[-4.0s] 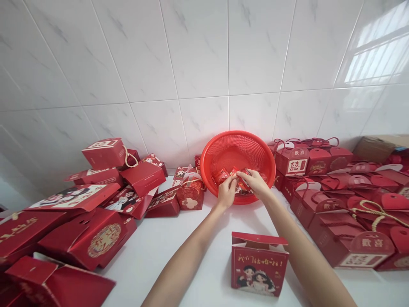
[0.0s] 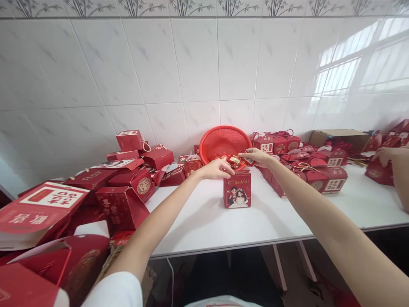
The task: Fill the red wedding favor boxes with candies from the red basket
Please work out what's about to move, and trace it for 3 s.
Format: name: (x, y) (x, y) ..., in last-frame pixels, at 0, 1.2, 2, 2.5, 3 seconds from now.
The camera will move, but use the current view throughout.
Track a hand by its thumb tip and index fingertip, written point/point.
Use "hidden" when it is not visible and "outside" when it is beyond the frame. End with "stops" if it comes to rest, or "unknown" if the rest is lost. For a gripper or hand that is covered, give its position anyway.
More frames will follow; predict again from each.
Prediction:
left hand: (231, 177)/(235, 175) (232, 175)/(233, 166) (229, 172)/(233, 165) (228, 172)/(232, 165) (229, 183)/(235, 167)
right hand: (235, 156)/(239, 156) (226, 152)/(233, 157) (227, 145)/(231, 151) (229, 150)/(229, 154) (240, 168)/(240, 167)

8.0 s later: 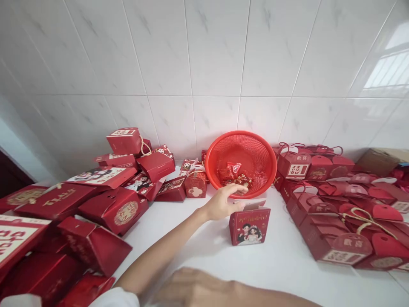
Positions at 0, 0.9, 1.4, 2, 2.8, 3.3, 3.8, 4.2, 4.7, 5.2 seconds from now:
red favor box with bride and groom picture: (249, 226) (242, 222) (238, 206) stops
small red favor box with cream flower emblem: (196, 186) (196, 186) (196, 186) (196, 186) (193, 169) (191, 159) (203, 148) (201, 149) (201, 157) (202, 152)
left hand: (245, 204)/(248, 191) (230, 204)/(237, 201) (223, 195)/(230, 195) (217, 184)/(219, 178) unknown

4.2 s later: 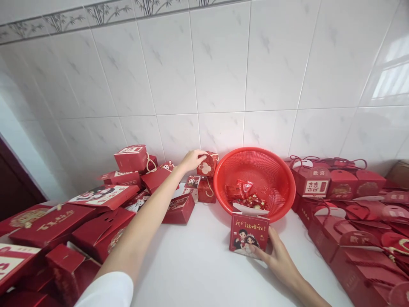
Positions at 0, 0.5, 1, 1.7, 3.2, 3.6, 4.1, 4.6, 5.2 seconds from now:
red favor box with bride and groom picture: (249, 235) (250, 232) (249, 235) (246, 236) (248, 231) (244, 234) (257, 241) (250, 245) (252, 244)
small red favor box with cream flower emblem: (207, 165) (206, 173) (207, 169) stops
left hand: (205, 157)/(210, 157) (208, 165)/(213, 164) (213, 180)/(211, 188) (231, 200)/(230, 204) (228, 205)/(229, 209) (226, 221)/(233, 221) (234, 237)/(239, 215) (225, 231)/(239, 223) (241, 232)/(243, 232)
right hand: (252, 242)/(252, 225) (254, 241)/(258, 228) (253, 246)/(257, 229) (251, 248)/(255, 221) (253, 243)/(255, 223) (253, 248)/(255, 230) (256, 253)/(260, 224) (254, 264)/(255, 233) (260, 244)/(257, 230)

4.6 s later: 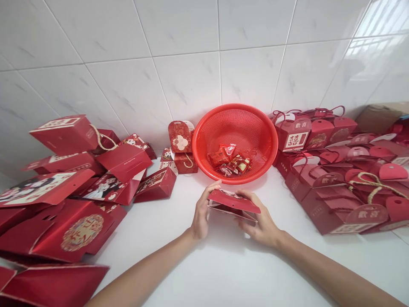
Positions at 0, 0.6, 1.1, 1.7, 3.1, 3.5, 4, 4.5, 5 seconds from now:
red favor box with bride and groom picture: (233, 206) (235, 204) (237, 211) (234, 217) (222, 205) (223, 207) (226, 209) (226, 212) (230, 216)
left hand: (206, 200)/(220, 188) (223, 197)/(226, 195) (224, 198)/(227, 202) (225, 195)/(227, 192) (213, 185)/(213, 177) (215, 187)/(215, 179) (214, 185)/(214, 174) (216, 186)/(218, 185) (220, 190)/(224, 187)
right hand: (238, 220)/(238, 194) (242, 203)/(239, 191) (249, 197)/(243, 196) (246, 202)/(239, 200) (236, 182)/(231, 179) (238, 185)/(232, 180) (236, 184)/(233, 180) (234, 185)/(236, 189) (231, 192)/(231, 191)

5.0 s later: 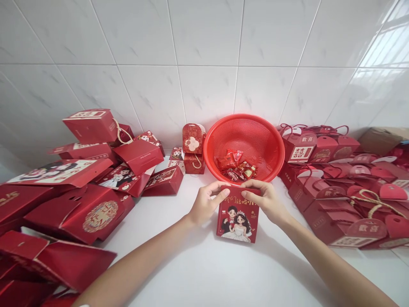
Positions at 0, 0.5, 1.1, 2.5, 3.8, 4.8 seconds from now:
red favor box with bride and groom picture: (238, 215) (239, 214) (241, 216) (241, 216) (241, 215) (242, 223)
left hand: (231, 190)/(233, 188) (232, 190)/(233, 188) (232, 192)/(235, 190) (233, 193)/(236, 190) (219, 186)/(228, 191) (223, 191)/(224, 198)
right hand: (241, 192)/(240, 192) (241, 190)/(242, 193) (244, 193)/(243, 196) (245, 193)/(245, 195) (244, 192)/(246, 198) (251, 185)/(253, 191)

